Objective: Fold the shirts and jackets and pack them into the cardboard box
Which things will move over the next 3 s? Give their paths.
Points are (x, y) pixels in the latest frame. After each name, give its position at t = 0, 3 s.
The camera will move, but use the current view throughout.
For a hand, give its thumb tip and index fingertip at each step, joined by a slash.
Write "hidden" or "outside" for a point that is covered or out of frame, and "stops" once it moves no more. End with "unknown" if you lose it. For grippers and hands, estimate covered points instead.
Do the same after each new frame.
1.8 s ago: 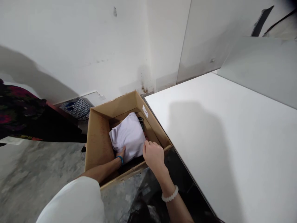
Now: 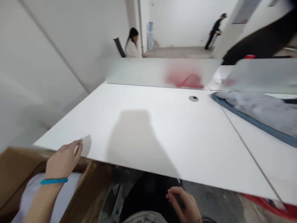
light gray button-up shirt: (262, 109) (180, 96)
left hand: (117, 151)/(118, 145) (168, 70)/(173, 73)
right hand: (172, 194)/(169, 194) (180, 112)/(180, 110)

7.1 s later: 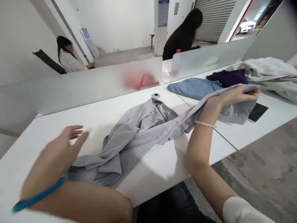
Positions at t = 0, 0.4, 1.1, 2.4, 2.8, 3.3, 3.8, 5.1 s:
light gray button-up shirt: (139, 135) (141, 132) (133, 140) (132, 135) stops
left hand: (86, 132)/(80, 130) (126, 123)/(122, 118) (73, 132)/(72, 122) (116, 107)/(118, 106) (119, 109)/(124, 111) (129, 127)/(129, 127) (116, 107)/(115, 107) (121, 100)/(117, 95)
right hand: (241, 91)/(258, 86) (257, 89)/(273, 70) (157, 115)/(155, 110) (153, 112)/(143, 112) (149, 109)/(145, 110) (141, 100)/(144, 101) (138, 117)/(141, 116) (130, 113)/(130, 108)

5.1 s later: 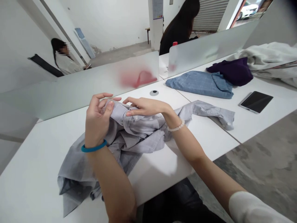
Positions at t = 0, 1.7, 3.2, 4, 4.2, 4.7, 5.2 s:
light gray button-up shirt: (130, 136) (147, 152) (139, 153) (139, 152) stops
left hand: (115, 101)/(111, 96) (72, 198)/(77, 180) (126, 182)/(130, 167) (159, 181)/(162, 171) stops
right hand: (126, 114)/(126, 108) (124, 113)/(126, 107) (204, 125)/(200, 120) (235, 133)/(231, 131) (220, 121)/(217, 114) (243, 103)/(239, 100) (247, 125)/(240, 116)

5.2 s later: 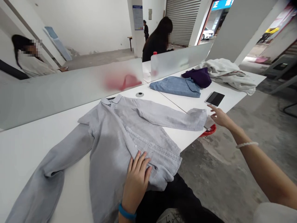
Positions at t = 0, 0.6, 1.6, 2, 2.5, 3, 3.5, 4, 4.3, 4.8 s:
light gray button-up shirt: (128, 144) (129, 143) (130, 142) (129, 145) (130, 145) (127, 145) (128, 149) (132, 147) (134, 144) (136, 140)
left hand: (149, 168)/(151, 160) (153, 168)/(156, 159) (133, 184)/(139, 180) unknown
right hand: (210, 116)/(205, 109) (225, 85)/(231, 82) (168, 149)/(175, 154) (153, 178)/(151, 177) (160, 157)/(160, 158) (167, 149)/(167, 148) (177, 147)/(181, 150) (190, 147)/(193, 147) (197, 141)/(207, 144) (186, 141)/(185, 140)

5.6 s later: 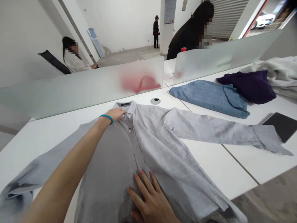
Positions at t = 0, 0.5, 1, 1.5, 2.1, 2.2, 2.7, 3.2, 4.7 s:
light gray button-up shirt: (135, 158) (136, 159) (136, 155) (134, 154) (134, 157) (135, 159) (137, 171) (137, 171) (134, 181)
left hand: (122, 118)/(125, 114) (125, 112)/(124, 111) (131, 110)/(129, 111) unknown
right hand: (133, 215)/(127, 190) (132, 215)/(127, 191) (129, 212)/(129, 189) (130, 207)/(130, 189) (129, 220)/(126, 197) (130, 222)/(125, 196) outside/(129, 220) (242, 135)/(238, 123) (266, 103)/(249, 102)

